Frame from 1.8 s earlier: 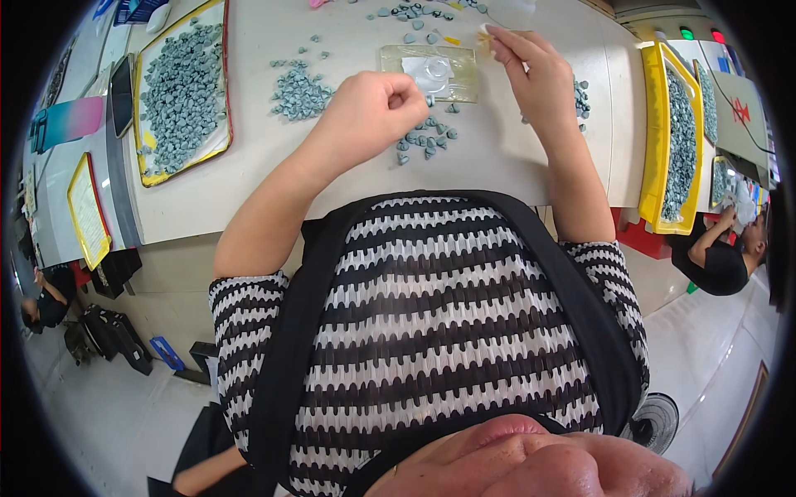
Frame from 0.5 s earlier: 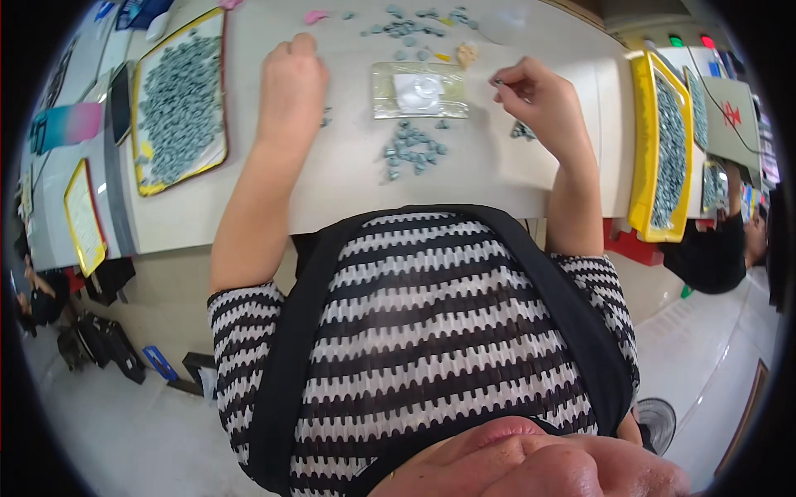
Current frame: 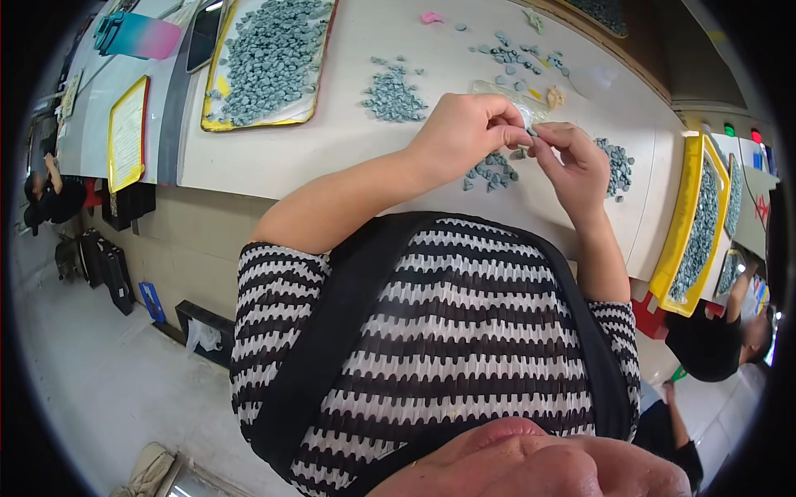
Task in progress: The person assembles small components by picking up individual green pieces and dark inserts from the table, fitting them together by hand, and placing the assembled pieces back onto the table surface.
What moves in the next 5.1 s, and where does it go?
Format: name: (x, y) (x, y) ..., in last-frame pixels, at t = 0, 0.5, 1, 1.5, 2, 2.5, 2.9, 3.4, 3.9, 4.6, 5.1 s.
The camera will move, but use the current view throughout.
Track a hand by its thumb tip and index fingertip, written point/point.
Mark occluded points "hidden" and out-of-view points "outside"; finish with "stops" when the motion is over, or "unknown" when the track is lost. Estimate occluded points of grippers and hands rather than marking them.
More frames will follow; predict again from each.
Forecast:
small grey-green cone piece: hidden hidden (507, 110) (518, 120) (525, 123) (521, 128) hidden hidden hidden hidden hidden
dark round insert cap: hidden hidden hidden hidden hidden hidden hidden hidden (552, 133) (521, 125) (534, 120)
left hand: (520, 136)/(518, 129) (499, 108)/(499, 106) (507, 112)/(495, 114) (512, 124)/(508, 122) (516, 131)/(517, 123) (509, 140)/(511, 132) (488, 143)/(479, 136) (416, 106)/(421, 99) (427, 109)/(429, 96) (500, 126)/(503, 118) (508, 118)/(502, 109)
right hand: (532, 142)/(535, 132) (535, 135)/(539, 122) (541, 143)/(534, 120) (534, 132)/(538, 118) (529, 134)/(534, 127) (534, 142)/(535, 132) (576, 179)/(578, 169) (579, 176)/(576, 168) (554, 138)/(551, 128) (526, 134)/(525, 117) (538, 131)/(543, 120)

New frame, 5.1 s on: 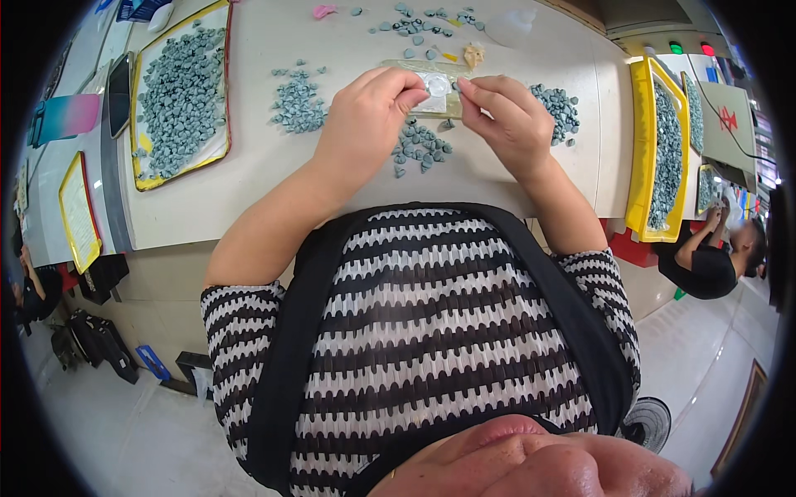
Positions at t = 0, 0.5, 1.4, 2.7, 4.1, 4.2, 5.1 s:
small grey-green cone piece: (427, 92) (433, 93) (445, 96) hidden hidden hidden hidden
dark round insert cap: hidden hidden hidden (511, 74) (450, 89) (449, 86) (450, 95)
left hand: (424, 92)/(417, 85) (416, 99)/(412, 98) (434, 104)/(439, 93) (328, 72)/(332, 61) (423, 98)/(421, 96) (424, 98)/(419, 96) (435, 103)/(433, 94)
right hand: (463, 97)/(464, 84) (467, 108)/(451, 85) (451, 105)/(451, 97) (518, 79)/(510, 64) (468, 105)/(460, 88) (468, 104)/(458, 87) (452, 108)/(457, 103)

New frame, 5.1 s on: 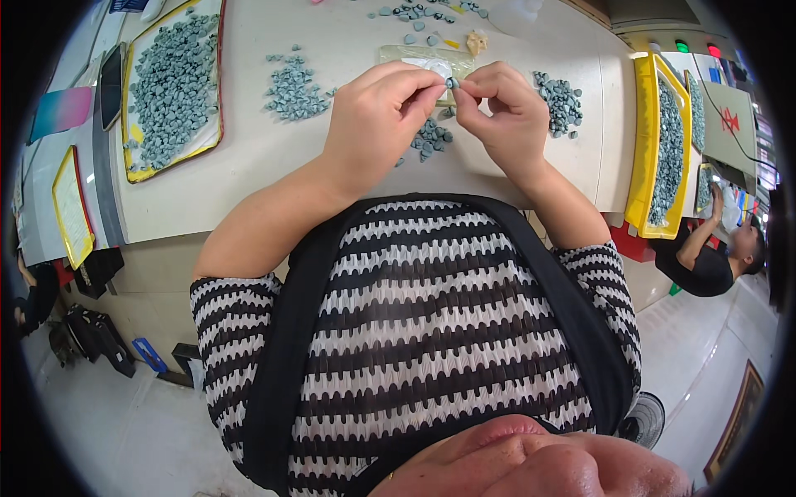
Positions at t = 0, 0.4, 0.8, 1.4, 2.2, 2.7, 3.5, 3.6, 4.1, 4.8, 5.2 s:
dark round insert cap: hidden hidden hidden hidden (505, 58) (496, 54) (483, 59) (484, 62) (480, 63) (450, 73) (452, 71)
heap of grey-green cone pieces: (295, 91) (295, 91) (295, 91) (295, 91) hidden hidden (344, 55) (336, 58) stops
left hand: (437, 91)/(435, 81) (434, 87)/(431, 78) (428, 84)/(421, 83) (399, 99)/(396, 92) (295, 61)/(301, 53) (320, 56)/(322, 40) (328, 77)/(319, 49) (336, 112)/(329, 83) (365, 116)/(372, 105) (400, 84)/(404, 71) (411, 84)/(422, 69)
right hand: (454, 96)/(460, 91) (461, 93)/(462, 80) (495, 71)/(487, 57) (544, 70)/(541, 62) (507, 64)/(501, 49) (505, 61)/(493, 47) (492, 67)/(484, 54) (489, 69)/(484, 57) (486, 70)/(481, 59) (467, 93)/(458, 71) (469, 94)/(458, 70)

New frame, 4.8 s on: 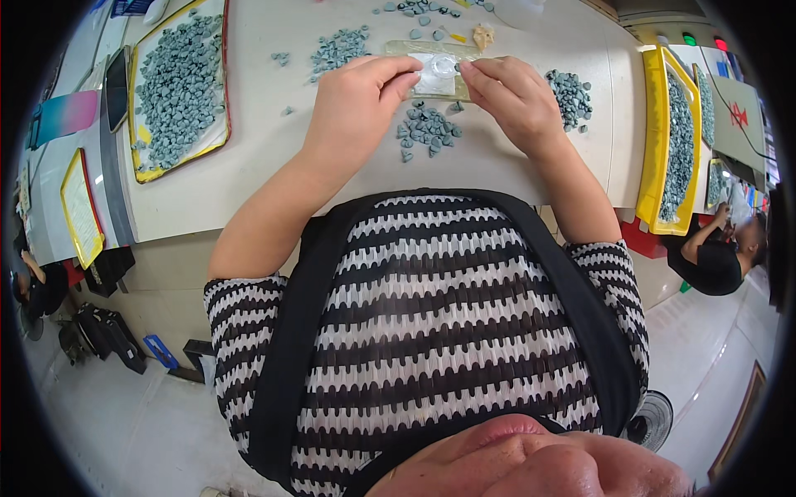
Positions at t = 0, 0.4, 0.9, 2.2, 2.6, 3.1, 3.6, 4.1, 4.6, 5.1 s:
dark round insert cap: (458, 67) (459, 65) (467, 63) (462, 82) (461, 87) (459, 81) (457, 80) hidden hidden hidden
small grey-green cone piece: hidden (436, 65) (437, 69) (456, 83) (456, 87) (454, 80) (452, 80) hidden hidden hidden
dark round insert cap: hidden hidden hidden hidden hidden hidden hidden hidden (526, 72) (500, 74)
left hand: (407, 79)/(411, 66) (418, 78)/(429, 64) (429, 79)/(430, 69) (431, 111)/(444, 85) (433, 115)/(447, 83) (424, 107)/(443, 71) (425, 97)/(445, 74) (439, 104)/(433, 102) (435, 111)/(425, 108) (374, 78)/(381, 60)
right hand: (475, 87)/(465, 65) (477, 89)/(466, 64) (472, 75)/(470, 61) (465, 88)/(474, 83) (459, 89)/(473, 94) (460, 90)/(466, 81) (468, 81)/(468, 64) (546, 89)/(545, 79) (533, 76)/(535, 68) (506, 85)/(506, 71)

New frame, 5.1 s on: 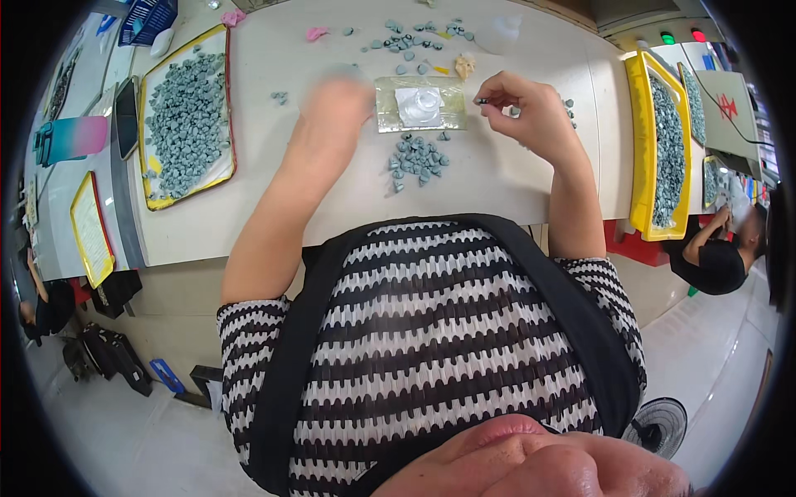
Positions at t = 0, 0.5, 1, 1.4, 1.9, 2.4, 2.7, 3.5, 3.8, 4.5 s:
dark round insert cap: (481, 101) (461, 92) (442, 95) (445, 96) (440, 101) (439, 113) hidden hidden hidden hidden
small grey-green cone piece: hidden (392, 95) (407, 98) (420, 101) (433, 103) (436, 113) hidden hidden hidden hidden
dark round insert cap: hidden hidden hidden hidden hidden hidden hidden (492, 89) (484, 92) (464, 91)
left hand: (365, 112)/(371, 95) (386, 107)/(385, 91) (405, 104)/(405, 105) (413, 107)/(410, 102) (424, 113)/(422, 102) (426, 123)/(428, 113) (422, 143)/(420, 132) (347, 137)/(352, 130) (368, 128)/(369, 119) (374, 119)/(377, 108)
right hand: (488, 110)/(487, 96) (466, 103)/(457, 86) (464, 118)/(441, 92) (454, 108)/(445, 87) (446, 112)/(439, 96) (443, 118)/(440, 109) (471, 112)/(464, 98) (498, 93)/(496, 88) (485, 92)/(483, 87) (471, 98)/(467, 85)

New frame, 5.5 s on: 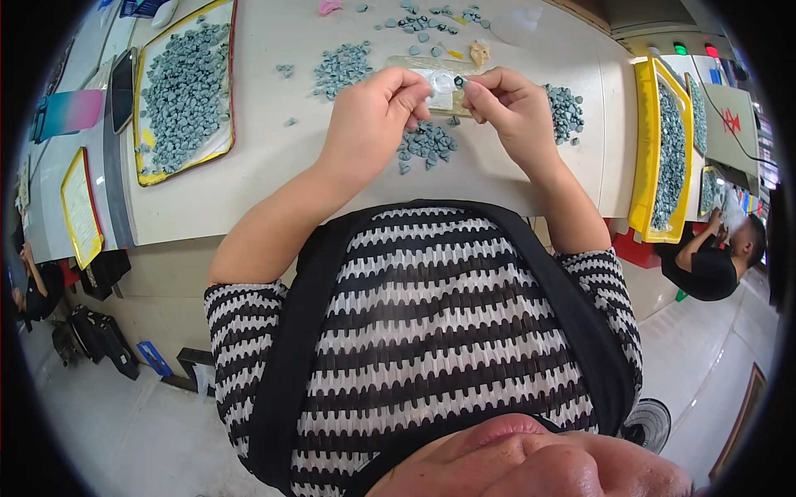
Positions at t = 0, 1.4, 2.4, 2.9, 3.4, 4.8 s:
dark round insert cap: (459, 82) (459, 100) (455, 85) (455, 93) hidden hidden
small grey-green cone piece: (432, 92) (454, 99) (449, 86) (449, 94) hidden hidden
left hand: (426, 92)/(427, 95) (434, 120)/(452, 92) (436, 89)/(440, 94) (442, 100)/(442, 101) (428, 136)/(424, 129) (441, 116)/(441, 113)
right hand: (467, 88)/(461, 90) (456, 109)/(460, 93) (456, 101)/(454, 81) (456, 103)/(456, 90) (544, 82)/(536, 73) (453, 116)/(443, 95)

